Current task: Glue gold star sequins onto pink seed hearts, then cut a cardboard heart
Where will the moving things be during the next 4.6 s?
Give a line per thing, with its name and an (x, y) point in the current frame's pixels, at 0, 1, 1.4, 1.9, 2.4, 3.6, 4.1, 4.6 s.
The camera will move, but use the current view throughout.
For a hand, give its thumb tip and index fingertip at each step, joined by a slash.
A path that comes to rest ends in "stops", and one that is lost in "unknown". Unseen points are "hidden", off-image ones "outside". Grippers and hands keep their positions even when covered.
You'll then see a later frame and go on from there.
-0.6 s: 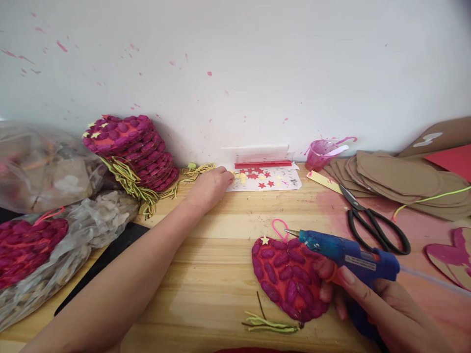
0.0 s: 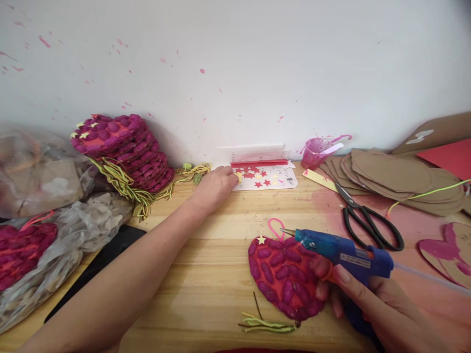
blue hot glue gun: (350, 257) (349, 257) (348, 255) (347, 255) (347, 255) (348, 255) (349, 255) (335, 292)
gold star sequin: hidden hidden hidden hidden hidden hidden (247, 209) (276, 314)
left hand: (236, 181)/(236, 184) (234, 181)/(234, 184) (229, 185)/(240, 185) (234, 189)/(244, 189) (239, 189)/(243, 188) (237, 187)/(241, 190) (245, 211)/(242, 212) (257, 329)/(272, 314)
right hand: (330, 267)/(325, 298) (329, 266)/(325, 299) (330, 267)/(331, 304) (329, 267)/(331, 300) (329, 267)/(331, 303) (329, 266)/(327, 299) (330, 263)/(330, 297) (316, 311)/(292, 275)

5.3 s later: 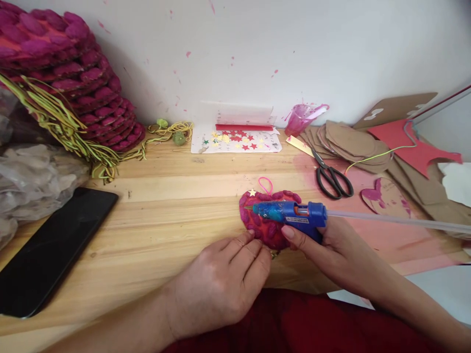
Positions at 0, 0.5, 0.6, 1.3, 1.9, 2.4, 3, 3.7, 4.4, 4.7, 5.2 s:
blue hot glue gun: (294, 215) (293, 214) (292, 214) (292, 213) (291, 210) (299, 202) (326, 203) stops
left hand: (263, 272)/(270, 252) (262, 271)/(270, 252) (262, 271)/(270, 253) (262, 270)/(270, 252) (261, 268)/(270, 251) (261, 267)/(268, 250) (235, 215)/(242, 208) (236, 220)/(247, 210) (234, 219)/(250, 211) (236, 219)/(252, 213) (233, 213)/(250, 212)
right hand: (284, 229)/(271, 222) (283, 229)/(271, 226) (282, 229)/(269, 223) (283, 228)/(270, 223) (283, 230)/(283, 237) (289, 219)/(304, 238) (311, 214)/(302, 231) (312, 217)/(309, 241) (311, 216)/(307, 240) stops

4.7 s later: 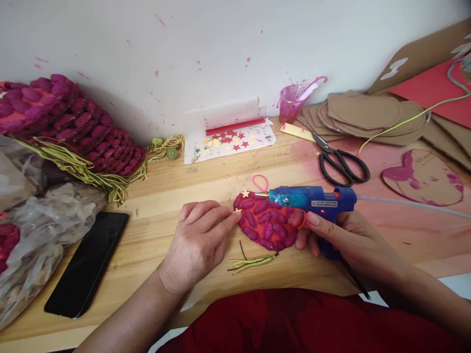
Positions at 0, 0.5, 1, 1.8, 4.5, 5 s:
left hand: (228, 225)/(243, 217) (224, 220)/(240, 217) (224, 220)/(238, 219) (223, 219)/(237, 221) (197, 150)/(202, 151) (199, 149)/(200, 151)

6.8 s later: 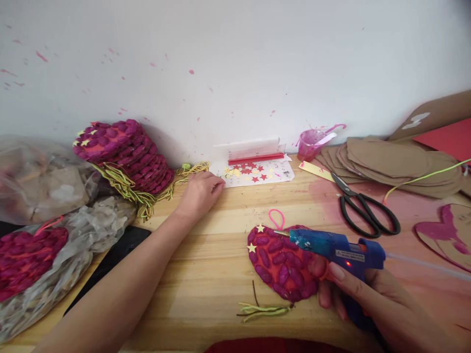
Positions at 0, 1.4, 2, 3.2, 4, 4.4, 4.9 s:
blue hot glue gun: (344, 251) (339, 276) (331, 272) (331, 271) (328, 270) (366, 252) (360, 246)
gold star sequin: hidden (276, 286) (277, 291) (277, 289) (277, 287) (280, 284) (271, 244)
left hand: (222, 184)/(224, 186) (264, 306)/(282, 294) (268, 322)/(284, 298) (268, 319)/(282, 297) (268, 315)/(281, 296) (269, 299)/(281, 289) (261, 256)/(271, 247)
right hand: (328, 264)/(325, 300) (325, 295)/(319, 304) (319, 291)/(300, 255) (317, 289)/(302, 260) (317, 293)/(300, 267) (341, 263)/(336, 284) (343, 256)/(332, 277)

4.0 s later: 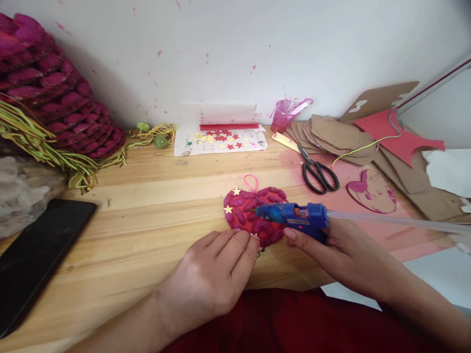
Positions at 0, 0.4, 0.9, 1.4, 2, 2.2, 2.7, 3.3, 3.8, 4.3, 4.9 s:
blue hot glue gun: (295, 216) (325, 196) (320, 194) (319, 195) stops
gold star sequin: (255, 234) (257, 233) (248, 203) (251, 203) (249, 205) stops
left hand: (247, 258)/(257, 242) (246, 247)/(258, 236) (238, 214)/(248, 206) (243, 213)/(249, 207) (229, 215)/(246, 204) (228, 217)/(246, 207) (239, 216)/(250, 204) (242, 213)/(249, 204) (241, 214)/(249, 205) (241, 212)/(250, 206) (236, 214)/(250, 212)
right hand: (286, 234)/(272, 218) (308, 207)/(301, 225) (308, 202)/(297, 222) (305, 204)/(296, 222) (304, 206)/(297, 224) (304, 205)/(296, 223) (301, 206)/(292, 222) (301, 205)/(294, 223) (301, 205)/(295, 222) (301, 205)/(291, 221) (301, 205)/(293, 225)

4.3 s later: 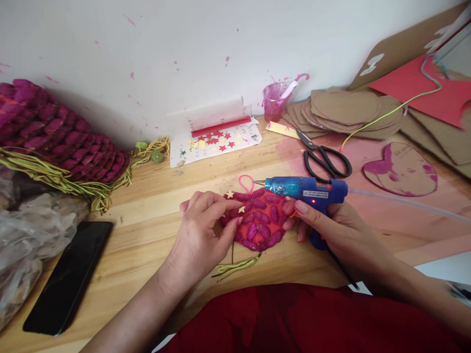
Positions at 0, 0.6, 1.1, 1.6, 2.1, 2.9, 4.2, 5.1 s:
left hand: (234, 216)/(243, 209) (228, 219)/(243, 215) (227, 222)/(247, 217) (226, 221)/(246, 216) (232, 223)/(249, 217) (178, 158)/(187, 157) (184, 158)/(191, 157) (186, 160)/(191, 155)
right hand: (294, 203)/(288, 220) (295, 204)/(291, 225) (293, 203)/(291, 225) (293, 203)/(290, 225) (292, 204)/(291, 226) (295, 202)/(297, 233) stops

